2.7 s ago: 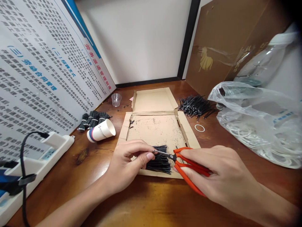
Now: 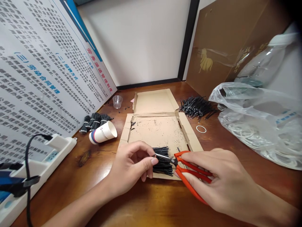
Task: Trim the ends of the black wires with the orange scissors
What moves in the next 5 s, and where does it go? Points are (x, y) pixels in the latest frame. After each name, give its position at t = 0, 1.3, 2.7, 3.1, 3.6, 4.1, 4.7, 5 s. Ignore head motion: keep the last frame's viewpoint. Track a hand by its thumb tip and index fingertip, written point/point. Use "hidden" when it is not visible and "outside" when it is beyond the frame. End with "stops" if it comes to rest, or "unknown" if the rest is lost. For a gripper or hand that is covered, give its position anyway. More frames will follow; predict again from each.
orange-handled scissors: (185, 169) (186, 169) (187, 169) (187, 169) (187, 170) (187, 170) (187, 168) (191, 155)
short black wire: (154, 156) (154, 157) (155, 158) (155, 157) (154, 158) (154, 158) (155, 157) (151, 151)
left hand: (159, 159)/(154, 160) (159, 159)/(153, 161) (160, 160)/(153, 162) (159, 160)/(154, 161) (159, 160)/(154, 162) (159, 160)/(154, 161) (158, 159)/(154, 160) (153, 152)/(152, 154)
right hand: (183, 166)/(178, 166) (184, 166)/(177, 166) (185, 166)/(178, 167) (185, 167)/(181, 170) (184, 166)/(179, 169) (185, 167)/(180, 169) (184, 166)/(181, 169) (188, 153)/(186, 154)

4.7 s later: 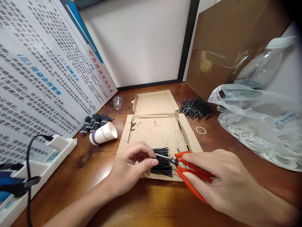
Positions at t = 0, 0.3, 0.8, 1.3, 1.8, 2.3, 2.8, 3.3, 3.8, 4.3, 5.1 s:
orange-handled scissors: (186, 169) (190, 156) (202, 128) (202, 126) (204, 126) (192, 148) (191, 163) (190, 165) (193, 163) stops
short black wire: (154, 158) (151, 152) (157, 129) (156, 118) stops
short black wire: (179, 151) (179, 151) (179, 151) (179, 151) (196, 154) (159, 144) (163, 150) stops
left hand: (158, 159)/(153, 161) (153, 153)/(151, 155) (154, 127)/(156, 130) (172, 132)/(167, 136) (180, 151)/(179, 157) (157, 146)/(158, 147) (159, 152)/(162, 157) (159, 152)/(164, 157) (158, 151)/(165, 157) (158, 151)/(164, 158) (160, 152)/(162, 161)
right hand: (184, 167)/(181, 170) (187, 154)/(185, 155) (198, 126)/(202, 134) (200, 123)/(207, 132) (199, 122)/(211, 133) (183, 147)/(188, 153) (184, 162)/(183, 164) (186, 163)/(182, 163) (187, 162)/(183, 161) (190, 163)/(184, 160) (192, 162)/(184, 161)

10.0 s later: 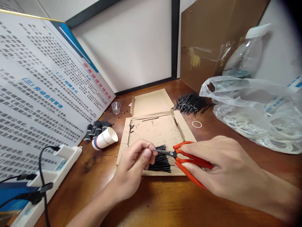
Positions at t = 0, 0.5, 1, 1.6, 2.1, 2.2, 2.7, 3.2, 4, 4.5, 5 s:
orange-handled scissors: (185, 160) (186, 161) (185, 160) (186, 161) (188, 152) (188, 151) (192, 128) (193, 123) (190, 129) (188, 134) (187, 141)
short black wire: (152, 149) (152, 150) (152, 151) (152, 150) (151, 148) (152, 147) (148, 129) (155, 118) (153, 122) stops
left hand: (152, 148)/(155, 156) (152, 148)/(155, 157) (152, 148)/(156, 157) (152, 149)/(156, 159) (151, 149)/(156, 148) (150, 149)/(155, 147) (151, 129)/(151, 130) (154, 117)/(156, 118) (154, 150)/(155, 152) (148, 145)/(150, 149) (153, 144)/(157, 147)
right hand: (185, 156)/(180, 158) (184, 159)/(179, 159) (185, 157)/(179, 159) (184, 157)/(180, 159) (184, 150)/(187, 156) (184, 150)/(188, 156) (189, 126)/(195, 133) (190, 121)/(200, 129) (187, 128)/(192, 132) unknown

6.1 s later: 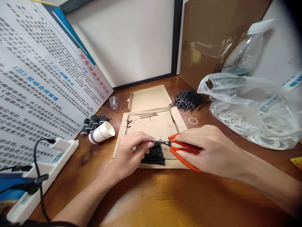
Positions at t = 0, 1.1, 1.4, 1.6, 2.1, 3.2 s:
orange-handled scissors: (179, 148) (180, 147) (182, 142) (184, 134) (188, 124) (184, 135)
short black wire: (145, 143) (145, 143) (145, 142) (141, 131) (151, 116) (147, 118)
left hand: (152, 142)/(156, 146) (152, 142)/(157, 146) (152, 141)/(155, 143) (144, 132)/(145, 133) (149, 115)/(151, 116) (149, 139)/(149, 142)
right hand: (177, 146)/(179, 150) (178, 144)/(183, 152) (181, 138)/(183, 144) (182, 131)/(186, 138) (186, 122)/(190, 128) (181, 134)/(184, 138)

